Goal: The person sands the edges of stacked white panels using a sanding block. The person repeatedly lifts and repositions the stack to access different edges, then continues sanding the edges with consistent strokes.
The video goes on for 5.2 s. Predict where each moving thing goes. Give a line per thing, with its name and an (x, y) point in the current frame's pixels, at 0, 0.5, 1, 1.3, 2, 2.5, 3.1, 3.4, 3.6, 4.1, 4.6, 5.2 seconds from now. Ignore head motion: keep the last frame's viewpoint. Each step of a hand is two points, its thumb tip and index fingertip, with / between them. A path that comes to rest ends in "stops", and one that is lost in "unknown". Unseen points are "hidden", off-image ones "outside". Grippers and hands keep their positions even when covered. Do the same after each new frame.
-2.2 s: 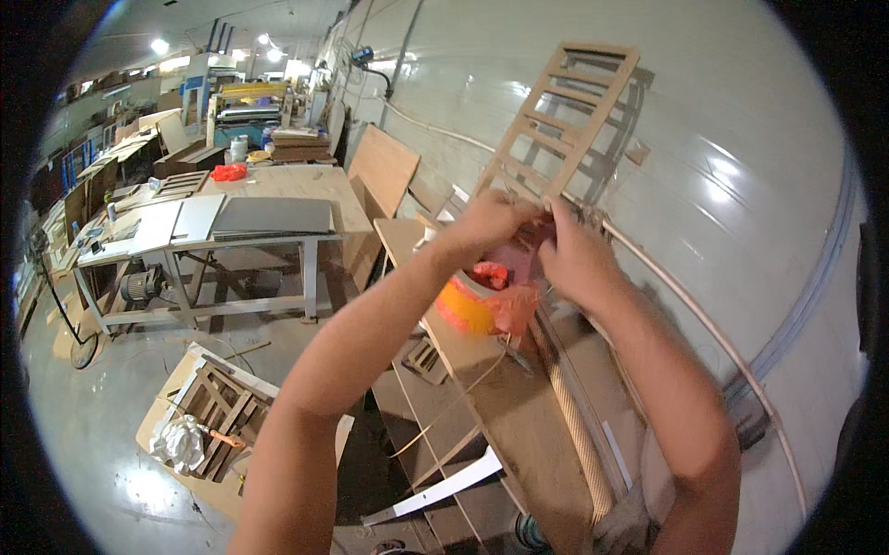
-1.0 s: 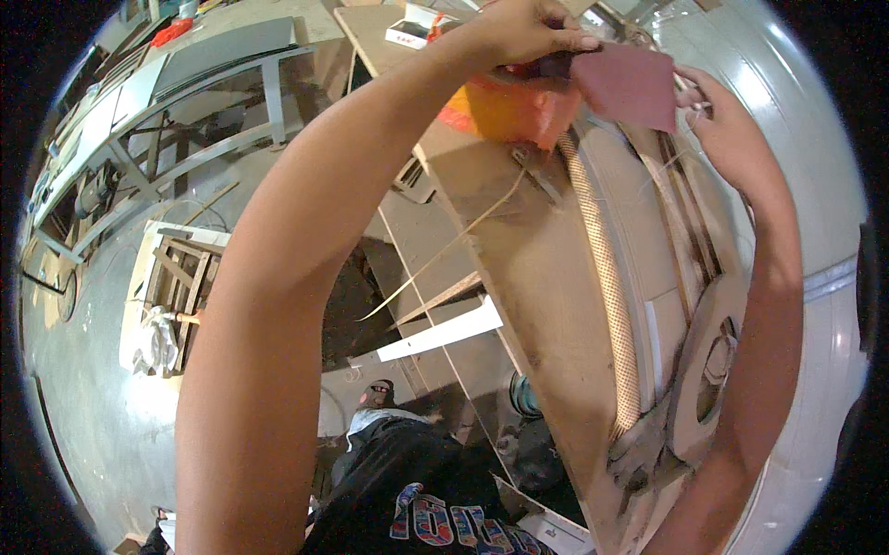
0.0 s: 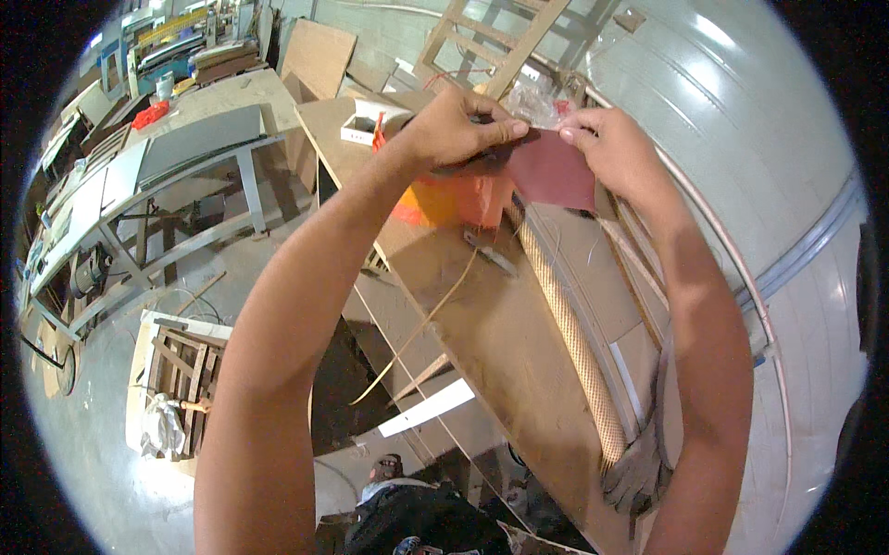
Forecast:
maroon sandpaper piece: (554, 171) (537, 176) (539, 185) (530, 183) (549, 183) (547, 140) (800, 279) (834, 416) hidden hidden outside hidden
curled maroon sandpaper roll: (475, 161) (476, 162) (465, 157) (433, 139) (445, 126) (510, 113) (468, 92) (505, 113) (500, 115) hidden hidden hidden
left hand: (520, 134)/(509, 137) (513, 138)/(501, 135) (501, 134)/(504, 126) (492, 134)/(494, 126) (522, 124)/(514, 121) (542, 91)/(539, 103) (472, 51)/(466, 53) (512, 66)/(510, 61) (626, 62)/(631, 48) unknown
right hand: (563, 130)/(565, 130) (523, 126)/(533, 131) (506, 134)/(525, 137) (505, 123)/(507, 143) (521, 139)/(536, 138) (553, 118)/(565, 126) (805, 301)/(808, 284) unknown

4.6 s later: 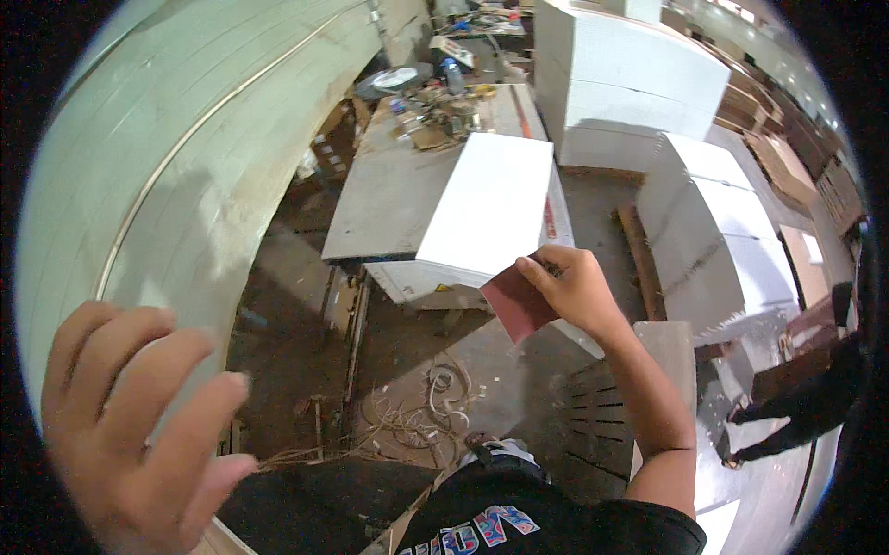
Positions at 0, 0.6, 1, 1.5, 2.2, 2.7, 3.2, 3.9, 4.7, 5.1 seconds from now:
maroon sandpaper piece: (521, 300) (637, 265) (645, 123) (602, 125) (587, 178) (556, 142) (535, 151) (570, 130) (533, 138) (521, 136)
left hand: (246, 478)/(212, 399) (553, 368)/(528, 311) (602, 182)/(598, 179) (516, 139)/(512, 147) (503, 250)/(505, 252) (549, 178)/(533, 177) (539, 175)/(548, 190) (389, 282)/(377, 283) (482, 325)/(480, 340) (492, 288)/(484, 307)
right hand: (521, 260)/(532, 268) (661, 222)/(645, 232) (645, 127)/(636, 135) (609, 137)/(609, 141) (590, 174)/(600, 180) (549, 142)/(554, 155) (529, 152)/(536, 161) (571, 129)/(578, 136) (537, 132)/(535, 139) (523, 157)/(523, 160)

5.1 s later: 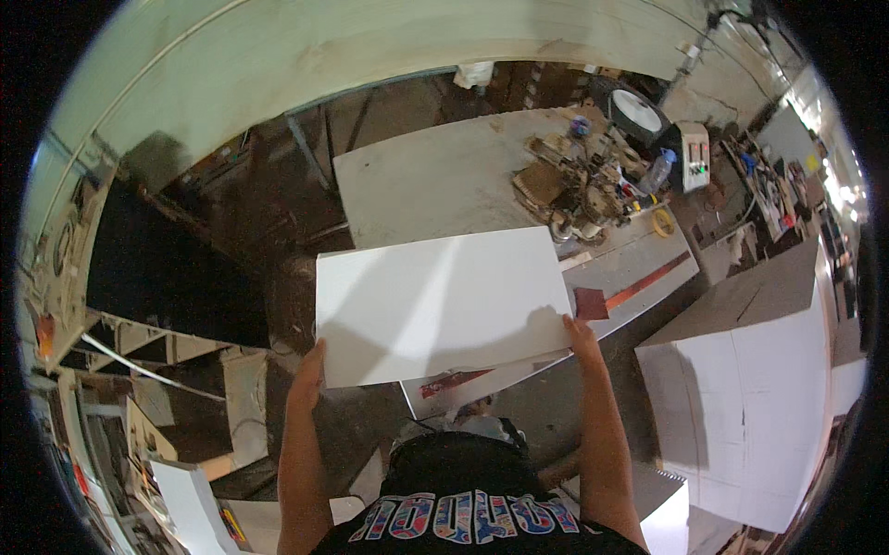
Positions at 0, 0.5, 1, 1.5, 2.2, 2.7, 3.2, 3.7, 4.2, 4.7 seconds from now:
stack of white panels: (442, 305) (447, 322) (449, 323) (448, 319) (450, 329) (456, 331) (462, 335) (463, 341) (469, 346) (468, 348)
left hand: (319, 344)/(324, 340) (333, 364)/(345, 362) (355, 397)/(349, 397) (352, 391)/(343, 401) (341, 380)/(331, 375) (360, 410)/(346, 415) (368, 420)/(369, 430) (363, 408)/(357, 412) (400, 434)/(360, 413) (395, 442)/(362, 417)
right hand: (563, 316)/(569, 316) (567, 312)/(568, 313) (560, 314)/(557, 315) (561, 309)/(556, 313) (569, 348)/(561, 352) (572, 325)/(566, 326) (579, 319)/(567, 321) (584, 340)/(573, 341) (577, 351)/(589, 318) (579, 358)/(586, 317)

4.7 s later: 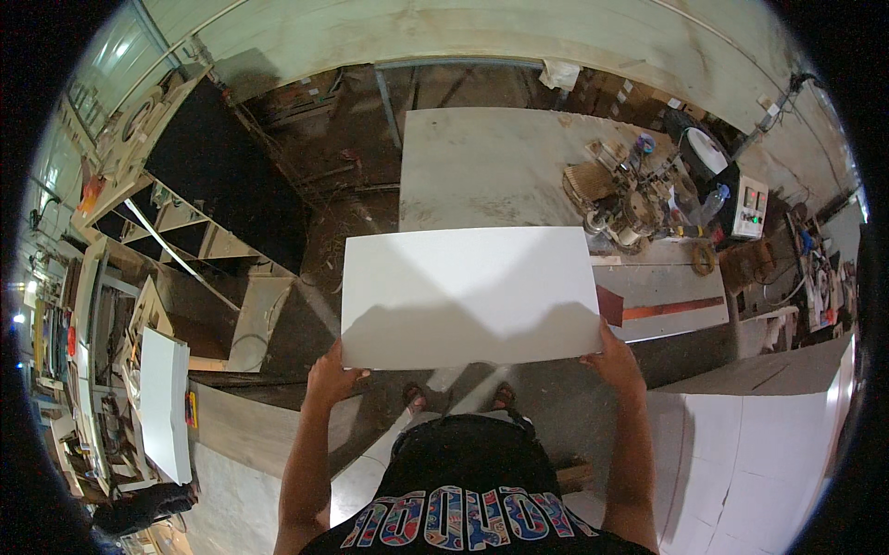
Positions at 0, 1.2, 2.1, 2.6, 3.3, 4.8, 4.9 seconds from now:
stack of white panels: (469, 297) (468, 285) (469, 283) (468, 279) (470, 275) stops
left hand: (370, 371)/(349, 336) (367, 366)/(348, 349) (369, 372)/(346, 354) (370, 365)/(345, 351) (376, 375)/(345, 351) (376, 366)/(349, 341) (377, 365)/(351, 342)
right hand: (579, 353)/(598, 315) (578, 346)/(592, 326) (583, 357)/(595, 334) (574, 352)/(595, 331) (583, 354)/(595, 338) (578, 343)/(591, 330) (577, 343)/(592, 326)

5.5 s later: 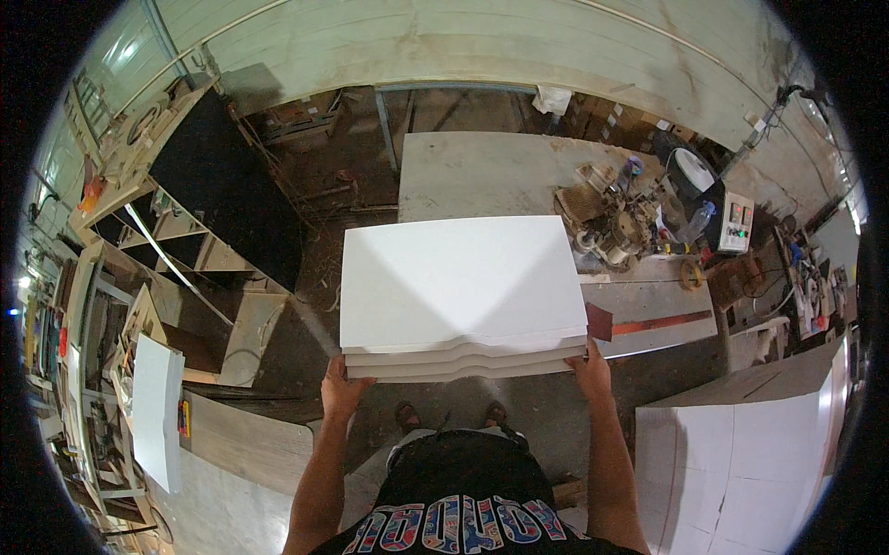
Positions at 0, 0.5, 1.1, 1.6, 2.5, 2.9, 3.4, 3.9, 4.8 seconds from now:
right hand: (569, 358)/(584, 337) (569, 360)/(582, 343) (564, 361)/(586, 336) (566, 361)/(583, 338) (572, 361)/(585, 351) (564, 375)/(582, 353) (570, 370)/(581, 359) stops

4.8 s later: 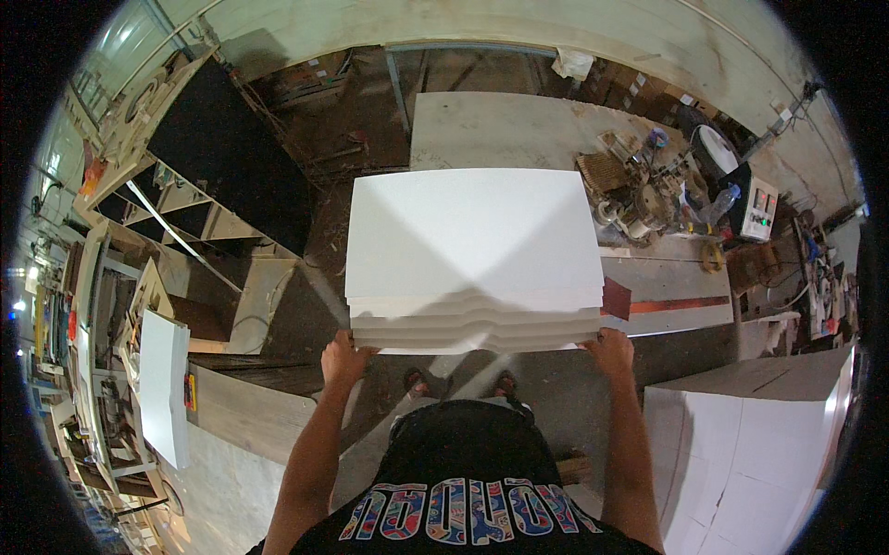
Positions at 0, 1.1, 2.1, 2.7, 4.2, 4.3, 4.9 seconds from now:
left hand: (376, 352)/(349, 337) (377, 355)/(355, 344) (389, 345)/(380, 339) (394, 344)/(363, 341) (380, 349)/(352, 337) (381, 349)/(353, 337) (430, 382)/(419, 375)
right hand: (579, 345)/(595, 340) (579, 349)/(599, 345) (572, 341)/(592, 335) (574, 344)/(600, 328) (574, 341)/(592, 336) (574, 340)/(591, 335) (595, 339)/(610, 307)

